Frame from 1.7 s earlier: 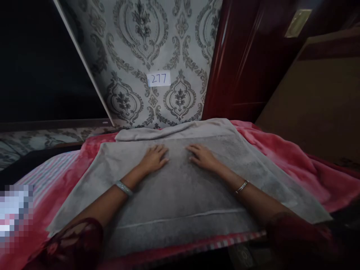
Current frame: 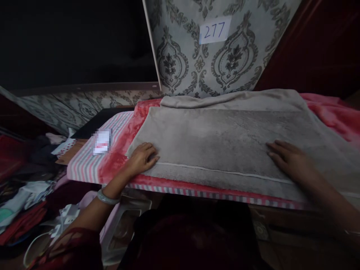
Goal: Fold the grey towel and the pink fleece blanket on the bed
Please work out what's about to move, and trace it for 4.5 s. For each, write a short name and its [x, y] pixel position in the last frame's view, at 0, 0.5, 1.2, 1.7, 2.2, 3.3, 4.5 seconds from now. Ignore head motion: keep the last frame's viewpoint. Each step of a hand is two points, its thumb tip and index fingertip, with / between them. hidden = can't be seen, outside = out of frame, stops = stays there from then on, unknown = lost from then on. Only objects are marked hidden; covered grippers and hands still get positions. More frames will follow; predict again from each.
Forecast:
left hand: [158, 157]/[157, 154] [144, 159]/[153, 154] [142, 159]/[147, 161] [209, 146]/[213, 139] [271, 167]/[279, 155] [282, 166]/[279, 170] [227, 145]/[235, 134]
right hand: [269, 152]/[261, 143] [179, 165]/[173, 163] [178, 163]/[177, 165] [278, 147]/[269, 141] outside/[350, 161] outside/[359, 161] [271, 118]/[273, 112]

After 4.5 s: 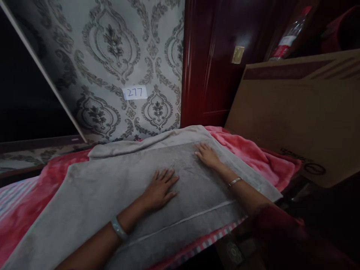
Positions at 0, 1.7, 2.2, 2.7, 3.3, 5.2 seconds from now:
grey towel with striped border: [157, 187] [168, 190] [189, 180] [189, 181] [188, 179] [186, 181]
left hand: [173, 190]/[177, 176] [73, 185]/[82, 175] [184, 188]/[183, 175] [124, 174]/[123, 172] [129, 183]/[127, 174] [136, 160]/[132, 150]
right hand: [197, 154]/[197, 147] [203, 157]/[203, 152] [202, 156]/[202, 151] [190, 161]/[188, 161] [176, 173]/[180, 176] [179, 177]/[179, 175]

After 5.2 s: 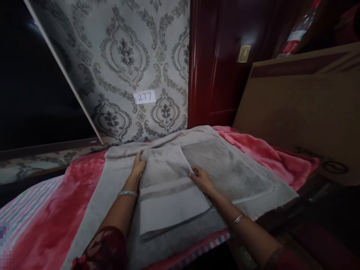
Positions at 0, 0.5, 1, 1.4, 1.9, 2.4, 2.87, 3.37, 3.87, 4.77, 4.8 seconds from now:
grey towel with striped border: [196, 180] [193, 178] [190, 181] [191, 181] [192, 179] [194, 176] [194, 176] [197, 177] [193, 182] [182, 185] [183, 184]
left hand: [147, 160]/[142, 151] [165, 149]/[167, 142] [175, 145]/[175, 147] [175, 145]/[176, 146] [176, 145]/[175, 143] [192, 173]/[188, 160] [190, 172]/[189, 160] [201, 193]/[202, 179] [183, 159]/[185, 158] [169, 140]/[169, 142] [169, 140]/[168, 142]
right hand: [189, 175]/[188, 174] [188, 179]/[187, 171] [193, 190]/[186, 178] [194, 190]/[186, 178] [204, 187]/[195, 175] [247, 169]/[249, 165] [249, 168]/[252, 169] [254, 173]/[252, 172] [221, 156]/[222, 163] [195, 200]/[176, 181] [194, 199]/[174, 180]

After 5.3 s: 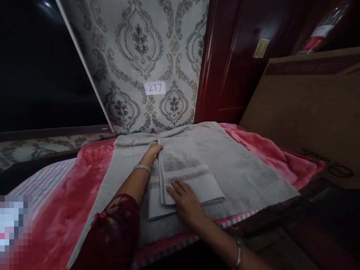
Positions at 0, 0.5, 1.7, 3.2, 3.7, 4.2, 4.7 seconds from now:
left hand: [165, 143]/[164, 145] [163, 142]/[161, 143] [171, 154]/[169, 145] [184, 152]/[185, 145] [165, 146]/[160, 145] [170, 144]/[164, 142] unknown
right hand: [180, 200]/[166, 188] [175, 204]/[162, 191] [167, 201]/[160, 179] [167, 204]/[160, 183] [184, 187]/[177, 173] [198, 165]/[198, 159] [195, 162]/[198, 160]

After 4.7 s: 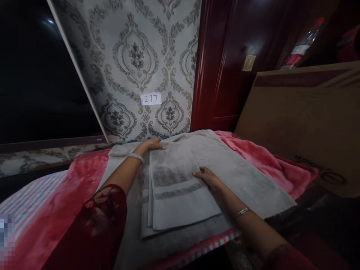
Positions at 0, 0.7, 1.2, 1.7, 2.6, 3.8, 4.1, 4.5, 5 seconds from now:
grey towel with striped border: [177, 184] [178, 122] [166, 210] [171, 204] [169, 188] [170, 198] stops
right hand: [192, 172]/[194, 169] [213, 147]/[208, 136] [204, 204]/[197, 192] unknown

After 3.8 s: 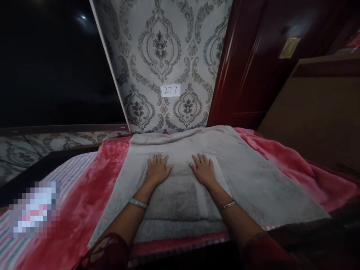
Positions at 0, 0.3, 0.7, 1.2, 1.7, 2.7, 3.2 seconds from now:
left hand: [171, 165]/[166, 157] [171, 165]/[166, 156] [170, 185]/[167, 169] [169, 190]/[160, 172] [169, 190]/[160, 174] [152, 183]/[149, 172] [154, 171]/[149, 176]
right hand: [191, 164]/[193, 156] [191, 164]/[193, 156] [177, 190]/[178, 173] [169, 177]/[165, 165] [198, 157]/[197, 152] [229, 185]/[228, 175] [214, 177]/[218, 165]

